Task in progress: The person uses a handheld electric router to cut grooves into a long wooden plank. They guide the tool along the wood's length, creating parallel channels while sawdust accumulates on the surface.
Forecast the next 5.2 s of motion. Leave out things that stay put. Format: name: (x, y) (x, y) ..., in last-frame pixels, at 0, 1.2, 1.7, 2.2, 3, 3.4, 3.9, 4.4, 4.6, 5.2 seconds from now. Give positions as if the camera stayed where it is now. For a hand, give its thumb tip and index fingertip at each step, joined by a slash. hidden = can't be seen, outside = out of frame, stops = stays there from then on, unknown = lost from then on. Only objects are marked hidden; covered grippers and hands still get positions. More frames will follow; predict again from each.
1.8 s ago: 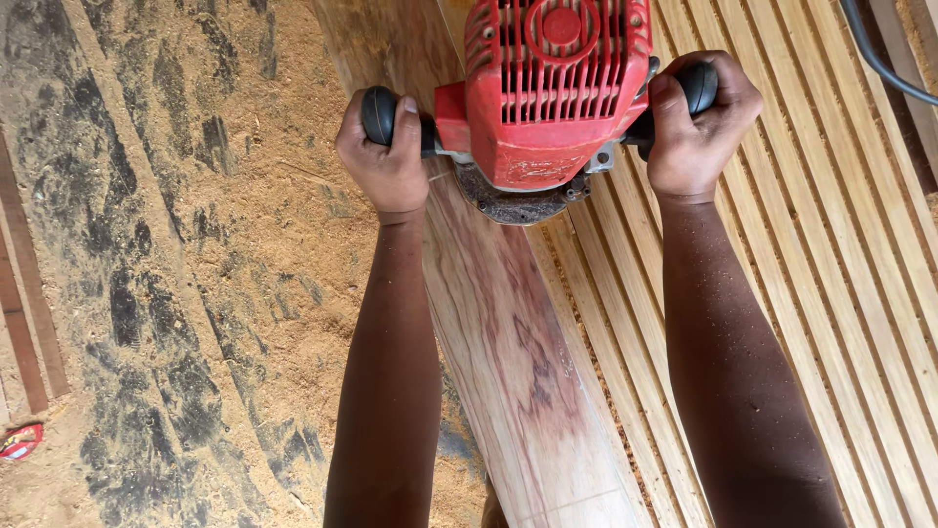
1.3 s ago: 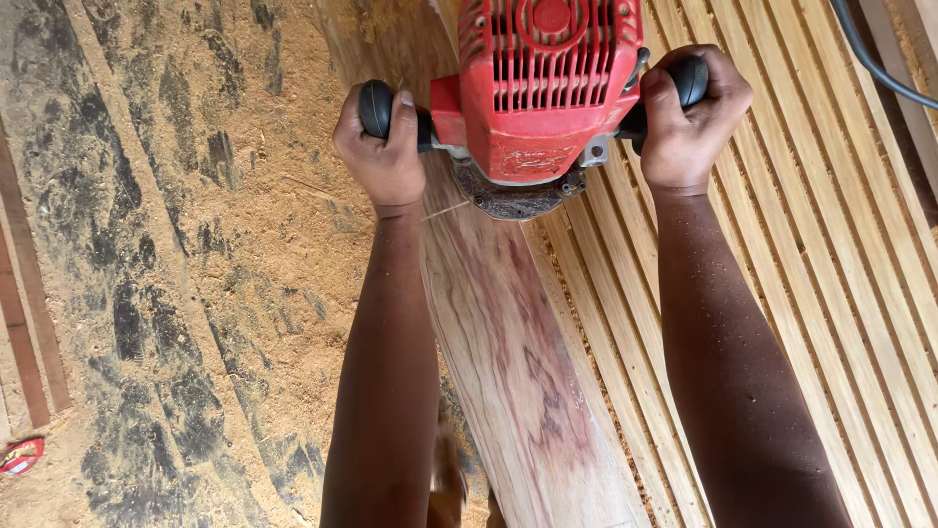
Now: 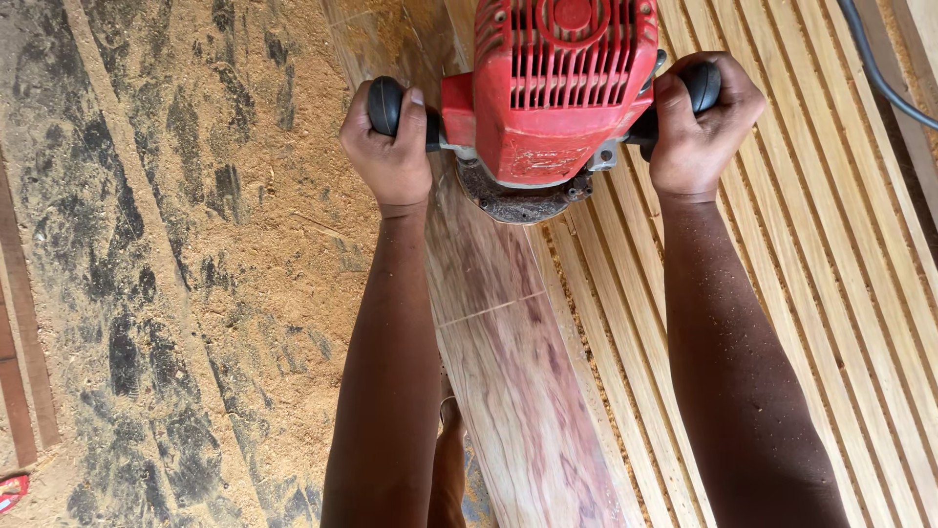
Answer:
red electric router: (548, 100) outside outside outside outside outside outside outside outside outside
left hand: (414, 93)/(408, 102) outside outside outside outside outside outside outside outside outside
right hand: (667, 85)/(675, 80) outside outside outside outside outside outside outside outside outside

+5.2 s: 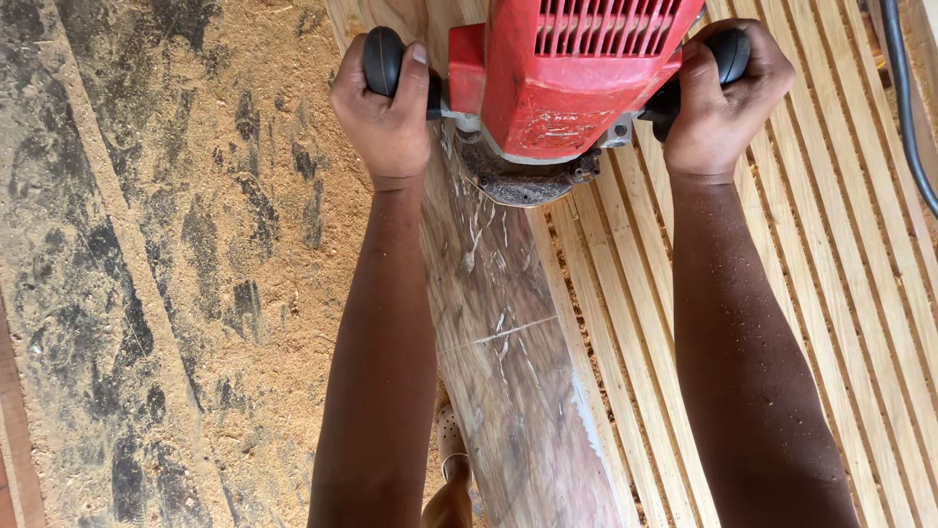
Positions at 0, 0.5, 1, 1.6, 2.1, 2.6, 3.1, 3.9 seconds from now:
red electric router: (561, 76) (543, 18) outside outside outside outside outside outside
left hand: (417, 49)/(409, 66) outside/(387, 7) outside outside outside outside outside outside
right hand: (697, 53)/(702, 53) outside outside outside outside outside outside outside

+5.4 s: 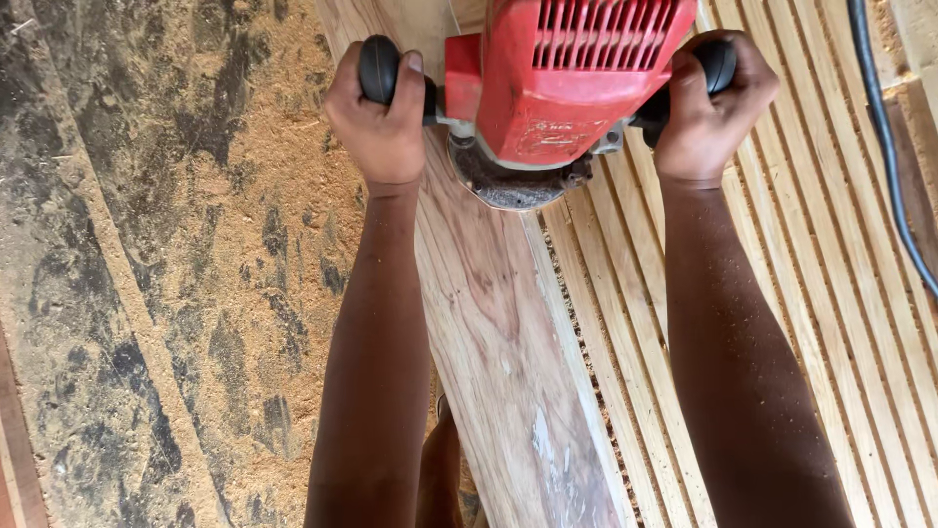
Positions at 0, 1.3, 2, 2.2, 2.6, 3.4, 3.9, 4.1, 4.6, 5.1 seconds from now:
red electric router: (555, 85) outside outside outside outside outside outside outside outside outside
left hand: (410, 60)/(404, 70) outside outside outside outside outside outside outside outside outside
right hand: (689, 64)/(729, 42) outside outside outside outside outside outside outside outside outside

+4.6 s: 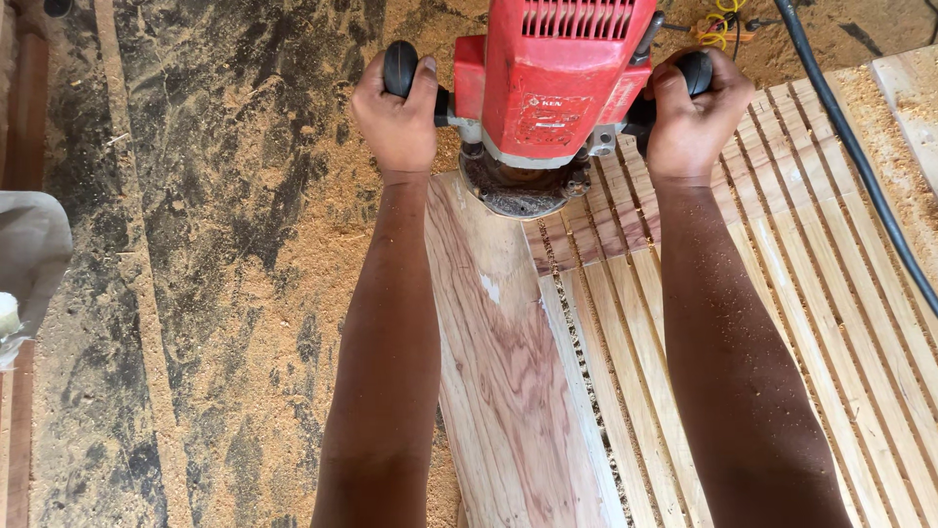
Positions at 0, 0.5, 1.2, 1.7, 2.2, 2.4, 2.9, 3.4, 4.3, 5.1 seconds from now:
red electric router: (553, 76) (550, 76) (544, 81) (552, 99) (560, 119) (569, 138) (586, 188) (600, 234) (658, 418) outside
left hand: (425, 63)/(421, 73) (426, 57)/(422, 72) (397, 38)/(417, 80) (402, 54)/(422, 97) (412, 79)/(430, 118) (418, 97)/(435, 131) (429, 151)/(443, 179) (441, 203)/(458, 227) (493, 401)/(503, 404) outside
right hand: (668, 75)/(711, 56) (669, 69)/(707, 48) (663, 71)/(673, 63) (669, 88)/(674, 85) (680, 118)/(687, 114) (687, 135)/(691, 136) (702, 182)/(701, 183) (722, 231)/(717, 228) (781, 405)/(779, 401) outside

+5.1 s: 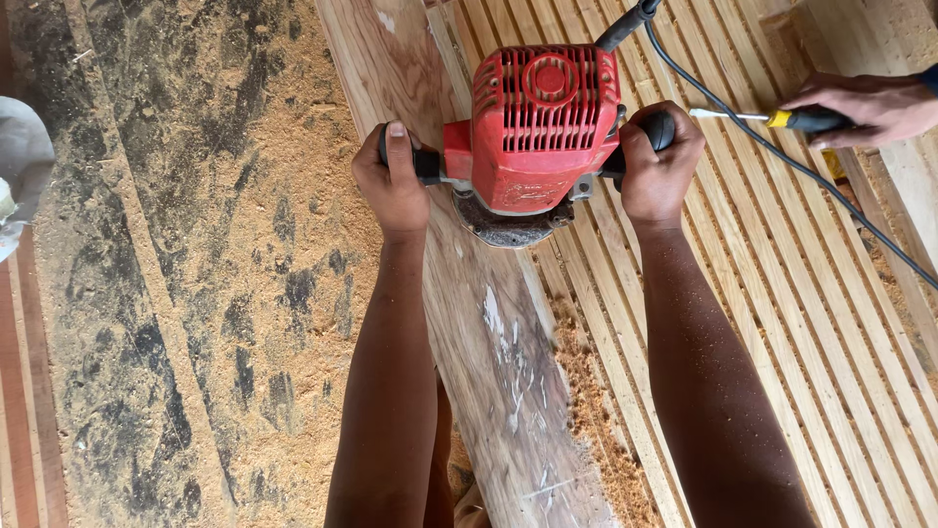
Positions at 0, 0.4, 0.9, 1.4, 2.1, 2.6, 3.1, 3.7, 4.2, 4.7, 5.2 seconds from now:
red electric router: (535, 147) (552, 187) (571, 239) (592, 303) (617, 363) (622, 385) (649, 445) (677, 508) outside outside outside
left hand: (393, 123)/(413, 152) (408, 168)/(427, 192) (428, 227)/(445, 246) (450, 296)/(465, 307) (475, 353)/(485, 351) (486, 373)/(487, 367) (512, 450)/(519, 433) (539, 526)/(543, 503) outside outside outside
right hand: (631, 130)/(630, 130) (649, 171)/(647, 171) (675, 224)/(675, 223) (696, 281)/(700, 277) (733, 319)/(743, 315) (746, 332)/(757, 343) (769, 401)/(778, 401) (787, 472)/(792, 466) outside outside outside

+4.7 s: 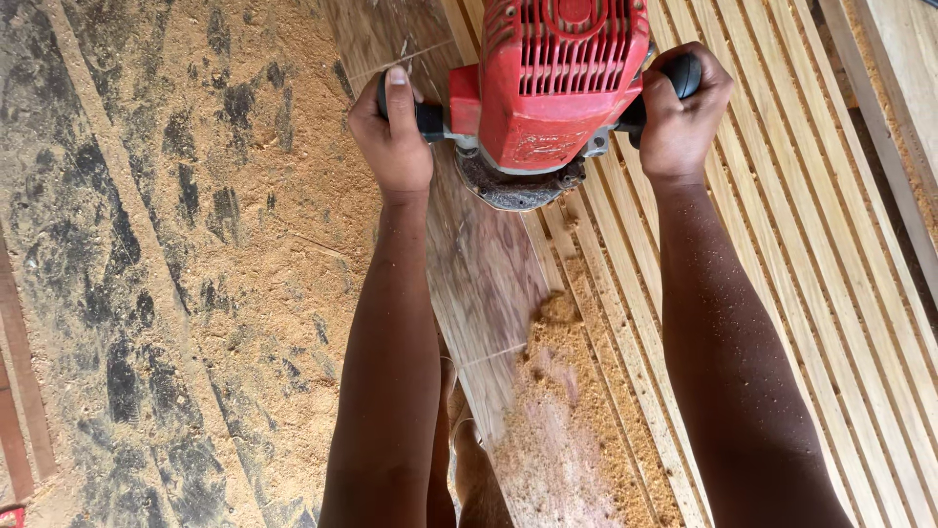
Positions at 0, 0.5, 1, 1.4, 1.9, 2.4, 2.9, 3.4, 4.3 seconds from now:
red electric router: (548, 98) (564, 146) (581, 183) (594, 227) (626, 288) (643, 332) (662, 390) (692, 467) outside
left hand: (395, 71)/(415, 101) (414, 124)/(434, 147) (429, 167)/(446, 189) (447, 213)/(463, 228) (476, 281)/(489, 285) (498, 334)/(510, 329) (522, 393)/(529, 384) (549, 478)/(555, 462) outside
right hand: (658, 82)/(656, 79) (672, 126)/(673, 125) (688, 165)/(688, 162) (705, 206)/(702, 203) (736, 259)/(736, 257) (754, 300)/(766, 287) (774, 358)/(774, 355) (798, 438)/(796, 433) (833, 525)/(832, 519)

